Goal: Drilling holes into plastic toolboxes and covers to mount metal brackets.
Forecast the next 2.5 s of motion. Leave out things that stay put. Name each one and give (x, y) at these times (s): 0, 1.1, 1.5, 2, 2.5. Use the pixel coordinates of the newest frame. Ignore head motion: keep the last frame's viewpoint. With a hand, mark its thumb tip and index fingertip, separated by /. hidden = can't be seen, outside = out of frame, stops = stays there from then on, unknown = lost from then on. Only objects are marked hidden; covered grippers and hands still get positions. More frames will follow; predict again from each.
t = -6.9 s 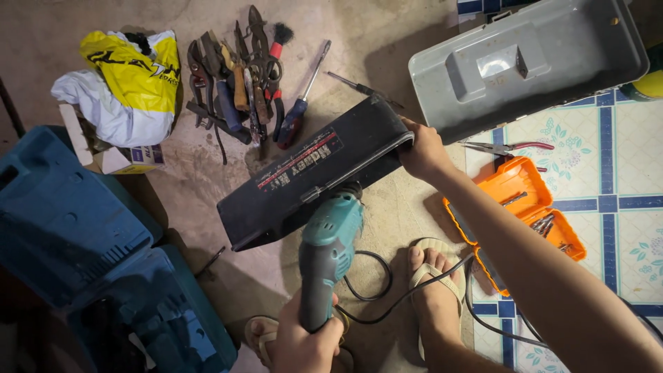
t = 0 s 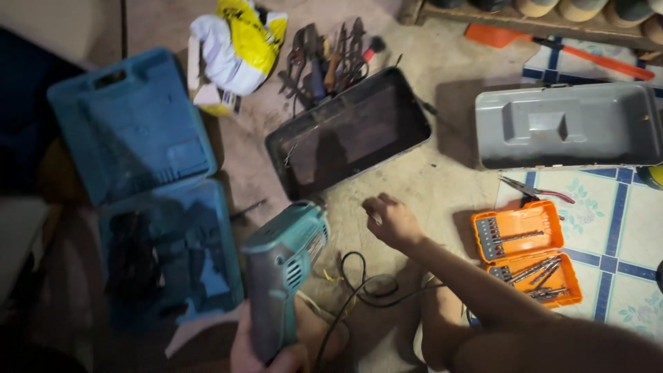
teal corded electric drill: (282, 259) (322, 175) (315, 166) (300, 156) (288, 165)
black plastic toolbox base: (347, 133) (347, 133) (347, 133) (350, 117) (359, 116)
small metal hinge bracket: (375, 218) (407, 199) (413, 198) (348, 192) (348, 192)
left hand: (298, 350)/(277, 296) (337, 239)/(317, 190) (332, 226)/(312, 176) (318, 222)/(296, 174) (301, 233)/(284, 186)
right hand: (374, 217)/(367, 207) (406, 203)/(395, 177) (409, 200)/(403, 174) (412, 134)/(432, 110) (441, 122)/(449, 114)

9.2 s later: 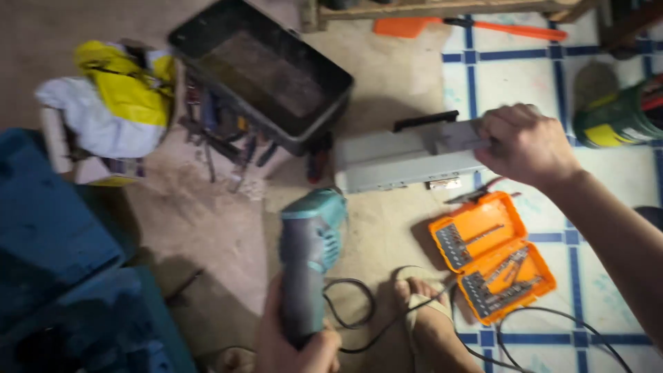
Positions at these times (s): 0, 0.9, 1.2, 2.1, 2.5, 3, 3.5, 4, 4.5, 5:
teal corded electric drill: (310, 240) (345, 230) (328, 231) (329, 231) (335, 234) (330, 234) (339, 231) (335, 235) (333, 231) (340, 231)
grey plastic toolbox lid: (425, 155) (427, 169) (426, 171) (425, 171) (429, 173) (429, 173) (423, 170) stops
left hand: (328, 331)/(304, 259) (358, 311)/(347, 276) (339, 309)/(333, 283) (338, 310)/(335, 281) (347, 313)/(337, 275) (343, 314)/(332, 278) (350, 316)/(340, 277) (350, 321)/(339, 278) (348, 316)/(337, 277) (353, 311)/(342, 280)
right hand: (485, 143)/(493, 131) (428, 188)/(444, 145) (422, 190)/(439, 150) (419, 189)/(436, 146) (420, 192)/(436, 150) (419, 188)/(436, 150) (411, 186)/(434, 150) stops

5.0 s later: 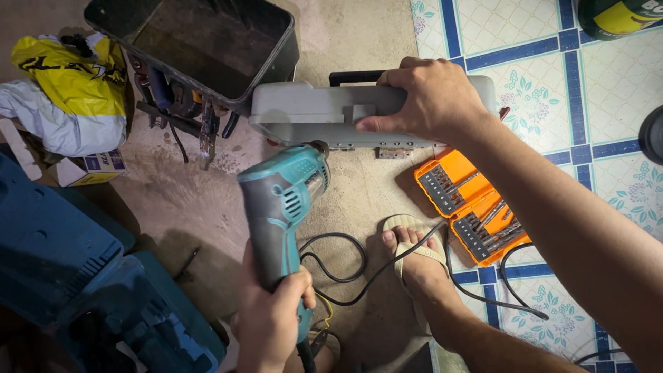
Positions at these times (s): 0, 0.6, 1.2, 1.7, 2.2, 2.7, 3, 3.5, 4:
teal corded electric drill: (282, 195) (297, 200) (285, 196) (282, 187) (266, 181) (268, 180) (271, 182) (288, 180) (283, 175)
left hand: (304, 271)/(294, 242) (319, 264)/(318, 253) (306, 251)/(308, 244) (299, 235)/(300, 235) (280, 234)/(284, 236) (279, 233)/(284, 232) (284, 233)/(288, 235) (303, 233)/(303, 237) (297, 227)/(299, 239)

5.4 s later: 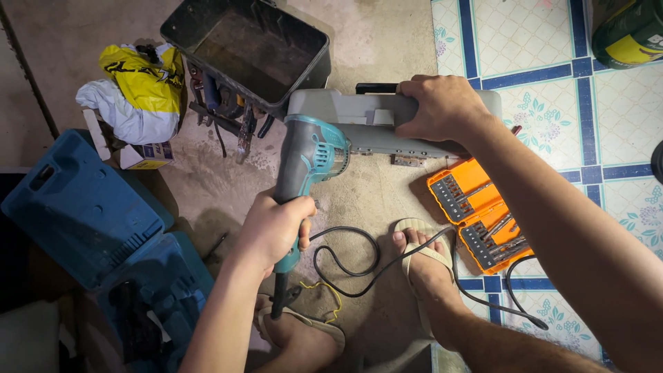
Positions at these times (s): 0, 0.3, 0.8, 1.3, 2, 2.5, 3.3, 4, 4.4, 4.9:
teal corded electric drill: (309, 157) (308, 159) (293, 191) (288, 200) (294, 194) (298, 199) (295, 199) (301, 200) (325, 206) (363, 215)
left hand: (313, 204)/(312, 217) (314, 207)/(314, 218) (303, 240)/(309, 222) (304, 254)/(308, 228) (310, 249)/(312, 224) (313, 259)/(318, 232) (310, 257)/(315, 230) (317, 258)/(321, 232) (338, 266)/(335, 246) (376, 282)/(357, 262)

